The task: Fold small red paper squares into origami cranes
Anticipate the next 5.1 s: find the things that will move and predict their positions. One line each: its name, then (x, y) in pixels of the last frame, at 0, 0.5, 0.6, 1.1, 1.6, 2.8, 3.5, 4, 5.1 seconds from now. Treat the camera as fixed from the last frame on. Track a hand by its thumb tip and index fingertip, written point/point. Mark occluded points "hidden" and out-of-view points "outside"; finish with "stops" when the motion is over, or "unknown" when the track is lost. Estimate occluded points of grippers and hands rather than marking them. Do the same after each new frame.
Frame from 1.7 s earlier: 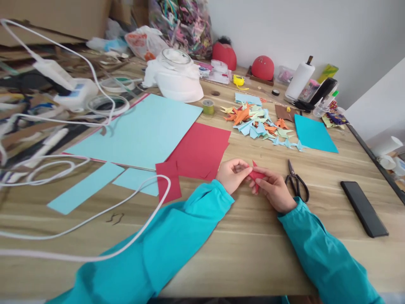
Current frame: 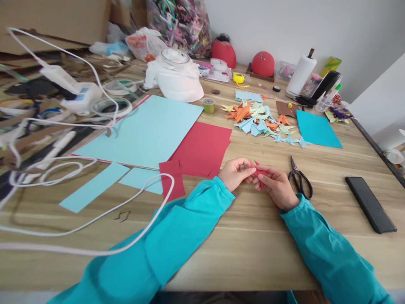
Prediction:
left hand: (260, 170)/(252, 171) (258, 171)/(252, 171) (258, 171)/(252, 171) (260, 171)/(253, 171) (259, 172)/(253, 171) (261, 173)/(254, 170) (260, 173)/(254, 170) (262, 175)/(256, 171) (262, 178)/(257, 173)

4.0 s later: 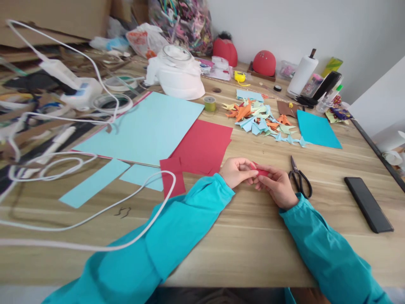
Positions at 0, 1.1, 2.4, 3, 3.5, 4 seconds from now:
right hand: (259, 177)/(255, 166) (259, 178)/(256, 169) (260, 177)/(257, 167) (264, 171)/(259, 166) (262, 173)/(261, 166) (264, 172)/(263, 168)

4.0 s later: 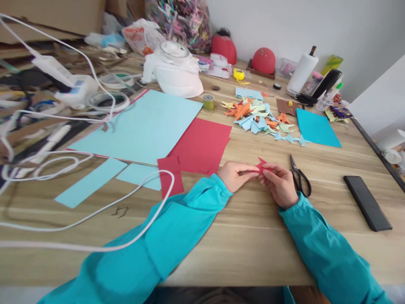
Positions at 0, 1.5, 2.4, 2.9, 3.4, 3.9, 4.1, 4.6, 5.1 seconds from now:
left hand: (260, 174)/(262, 172) (259, 167)/(253, 170) (259, 167)/(253, 168) (259, 168)/(252, 168) (259, 167)/(252, 168) (258, 167)/(252, 168) (258, 168)/(252, 169) (257, 168)/(252, 169) (258, 169)/(248, 165)
right hand: (263, 171)/(263, 167) (256, 177)/(253, 169) (261, 173)/(256, 166) (258, 176)/(254, 167) stops

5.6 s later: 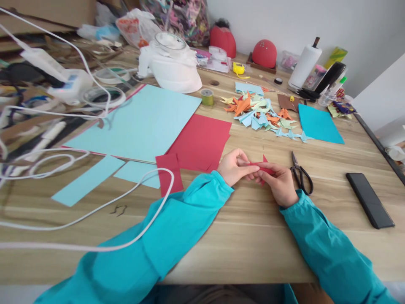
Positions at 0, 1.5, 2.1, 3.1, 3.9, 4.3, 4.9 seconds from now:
small red folded origami paper: (262, 167) (261, 170) (262, 170) (261, 169) (261, 168) (262, 170) (263, 158)
left hand: (261, 167)/(246, 161) (261, 172)/(250, 161) (262, 169)/(255, 163) (254, 155)/(257, 155) (261, 164)/(257, 153) (261, 168)/(258, 158) (259, 167)/(249, 146)
right hand: (258, 172)/(255, 165) (258, 175)/(252, 165) (259, 175)/(254, 164) (261, 174)/(256, 165) (261, 174)/(257, 163) (257, 177)/(253, 166) (269, 165)/(273, 151)

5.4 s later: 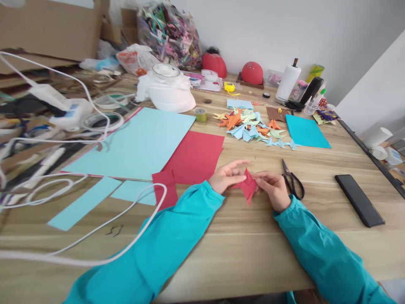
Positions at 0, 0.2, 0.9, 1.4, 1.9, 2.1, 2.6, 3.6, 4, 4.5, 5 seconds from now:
small red folded origami paper: (249, 185) (251, 187) (248, 178) (248, 175) (247, 170) (248, 169) (248, 172) (249, 171) (250, 172) stops
left hand: (248, 176)/(250, 161) (251, 187)/(254, 177) (251, 190)/(253, 174) (252, 182)/(251, 179) (252, 180)/(250, 175) (252, 179)/(250, 175) (251, 178)/(250, 177) (254, 180)/(249, 181) (254, 178)/(245, 178) stops
right hand: (256, 178)/(253, 176) (256, 177)/(255, 172) (253, 181)/(252, 168) (253, 180)/(252, 172) (252, 183)/(252, 178) (252, 181)/(253, 178) (251, 181)/(251, 180) (253, 178)/(255, 181) (253, 178)/(257, 180) stops

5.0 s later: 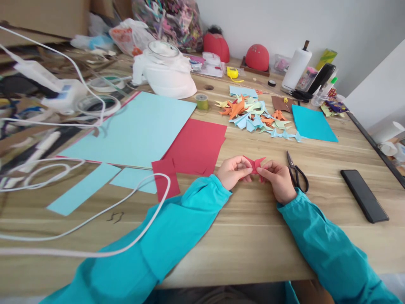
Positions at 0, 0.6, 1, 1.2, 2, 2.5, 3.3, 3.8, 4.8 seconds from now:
right hand: (258, 168)/(262, 172) (258, 169)/(262, 172) (257, 169)/(262, 172) (257, 169)/(262, 172) (257, 169)/(261, 171) (256, 169)/(261, 171) (256, 169)/(262, 171) (256, 169)/(261, 171) (255, 170)/(255, 179)

